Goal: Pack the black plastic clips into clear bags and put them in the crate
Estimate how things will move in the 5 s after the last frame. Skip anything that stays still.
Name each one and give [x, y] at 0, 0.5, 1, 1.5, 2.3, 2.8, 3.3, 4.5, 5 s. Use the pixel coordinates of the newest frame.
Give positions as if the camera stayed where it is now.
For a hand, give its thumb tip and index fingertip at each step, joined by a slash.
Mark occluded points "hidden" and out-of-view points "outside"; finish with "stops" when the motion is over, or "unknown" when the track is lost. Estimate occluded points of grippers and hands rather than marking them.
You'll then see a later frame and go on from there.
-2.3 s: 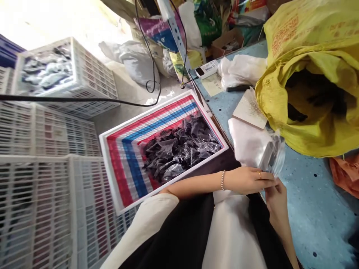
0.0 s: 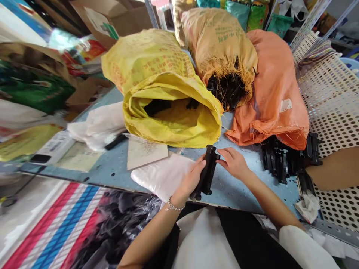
pair of black plastic clips: [207, 172] [205, 170] [213, 172] [207, 179] stops
pair of black plastic clips: hidden hidden hidden [169, 94] [152, 153] [192, 169] [180, 173] stops
pair of black plastic clips: hidden hidden hidden hidden hidden hidden [193, 106] [180, 162] [207, 175]
left hand: [204, 160]/[212, 153] [207, 157]/[208, 149] [216, 166]/[217, 160] [196, 154]/[198, 149] [191, 149]/[192, 146] [214, 167]/[215, 159] [206, 164]/[207, 157] [194, 154]/[190, 145] [208, 168]/[207, 158]
right hand: [216, 161]/[214, 156] [215, 166]/[217, 171] [199, 137]/[200, 140] [193, 120]/[191, 120] [198, 170]/[205, 167] [198, 104]/[198, 108] [202, 109]/[204, 115] [197, 182]/[206, 176] [171, 117]/[169, 117]

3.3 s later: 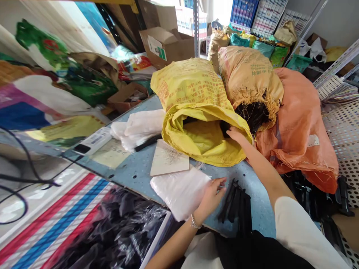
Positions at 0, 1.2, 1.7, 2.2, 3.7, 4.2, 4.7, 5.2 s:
pair of black plastic clips: [225, 129] [216, 182] [229, 201] [242, 189] stops
pair of black plastic clips: hidden hidden hidden hidden [212, 187] [221, 194] [231, 188] [231, 188]
pair of black plastic clips: hidden hidden hidden hidden hidden [191, 122] [215, 173] [225, 199]
left hand: [226, 186]/[226, 179] [219, 176]/[215, 165] [224, 190]/[225, 179] [215, 191]/[217, 179] [213, 181]/[214, 180] [221, 196]/[222, 182] [215, 174]/[218, 166] [229, 196]/[227, 184]
right hand: [228, 130]/[228, 135] [218, 207]/[224, 200] [200, 133]/[198, 132] [189, 133]/[190, 129] [222, 155]/[221, 161] [196, 126]/[196, 121] [227, 174]/[225, 184] [238, 179]/[233, 188]

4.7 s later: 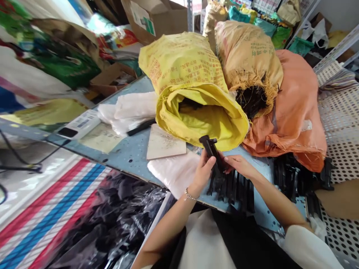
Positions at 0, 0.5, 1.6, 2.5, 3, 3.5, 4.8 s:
pair of black plastic clips: [219, 184] [219, 184] [219, 184] [219, 184] [219, 184] [219, 184] [216, 171]
pair of black plastic clips: [212, 155] [222, 177] [221, 182] [212, 165] [202, 182] [191, 182] hidden
clear plastic bag: hidden hidden hidden [187, 174] [192, 177] [194, 180] hidden
left hand: [213, 155]/[215, 149] [226, 173]/[224, 164] [222, 178]/[218, 167] [187, 177]/[192, 177] [194, 197]/[208, 181] [190, 221]/[205, 203] [187, 177]/[192, 177]
right hand: [224, 156]/[221, 165] [235, 159]/[230, 169] [233, 196]/[233, 176] [212, 182]/[208, 177] [207, 188]/[202, 197] [186, 225]/[186, 204] [217, 181]/[216, 178]

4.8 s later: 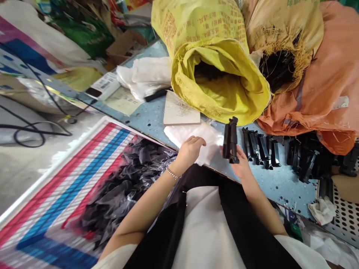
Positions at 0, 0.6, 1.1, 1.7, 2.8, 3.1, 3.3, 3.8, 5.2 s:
pair of black plastic clips: [263, 149] [263, 149] [263, 149] [263, 149] [263, 149] [263, 149] [263, 149] [263, 149] [224, 160]
pair of black plastic clips: [251, 146] [251, 146] [251, 146] [251, 146] [234, 153] [223, 151] [212, 144] hidden hidden
pair of black plastic clips: [231, 140] [220, 152] [215, 148] [106, 168] hidden hidden hidden hidden hidden
clear plastic bag: [203, 143] [209, 145] [214, 146] [105, 168] hidden hidden hidden hidden hidden
clear plastic bag: hidden hidden hidden hidden [204, 142] [209, 142] [212, 142] [98, 168] hidden
left hand: [201, 144]/[206, 145] [207, 164]/[219, 153] [206, 173]/[222, 164] [132, 161]/[129, 155] [199, 145]/[209, 141] [208, 157]/[222, 144] [217, 172]/[226, 158] [125, 160]/[124, 162] [203, 148]/[213, 136]
right hand: [231, 149]/[230, 147] [224, 159]/[220, 160] [215, 162]/[217, 155] [237, 152]/[235, 148] [234, 158]/[231, 163] [222, 158]/[218, 160] [213, 159]/[213, 157] [242, 156]/[239, 152] [225, 163]/[217, 169]

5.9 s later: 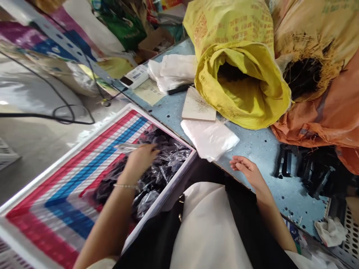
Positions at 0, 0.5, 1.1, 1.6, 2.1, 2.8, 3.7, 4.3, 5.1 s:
pair of black plastic clips: [284, 162] [285, 162] [243, 145] [241, 161] [217, 146] hidden hidden hidden hidden
pair of black plastic clips: hidden hidden hidden hidden hidden hidden hidden [252, 147] [252, 133]
clear plastic bag: [213, 140] [216, 140] [217, 139] [222, 139] [218, 143] [156, 141] hidden hidden hidden
left hand: [159, 151]/[159, 152] [212, 148]/[211, 147] [224, 144]/[220, 146] [216, 144]/[226, 137] [227, 178]/[235, 168] [163, 147]/[162, 140] [248, 66]/[247, 64] [265, 139]/[258, 139] [264, 128]/[258, 131]
right hand: [235, 164]/[231, 158] [286, 166]/[290, 165] [242, 152]/[234, 153] [239, 166]/[231, 171] [222, 163]/[219, 162] [224, 167]/[221, 164] [252, 154]/[248, 150] [263, 141]/[261, 136] [256, 153]/[246, 161]

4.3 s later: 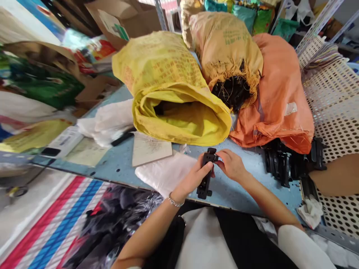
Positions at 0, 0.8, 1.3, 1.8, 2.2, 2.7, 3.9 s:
pair of black plastic clips: [206, 173] [199, 161] [202, 162] [203, 164] [200, 166] [228, 164] hidden
left hand: [212, 162]/[211, 160] [203, 155]/[207, 154] [206, 158]/[205, 154] [205, 155]/[203, 155] [201, 152]/[201, 156] [202, 131]/[201, 122] [211, 173]/[211, 176]
right hand: [215, 161]/[213, 156] [209, 178]/[209, 187] [209, 181]/[215, 193] [211, 180]/[213, 191] [208, 178]/[212, 187] [234, 178]/[237, 178] [215, 169]/[215, 165]

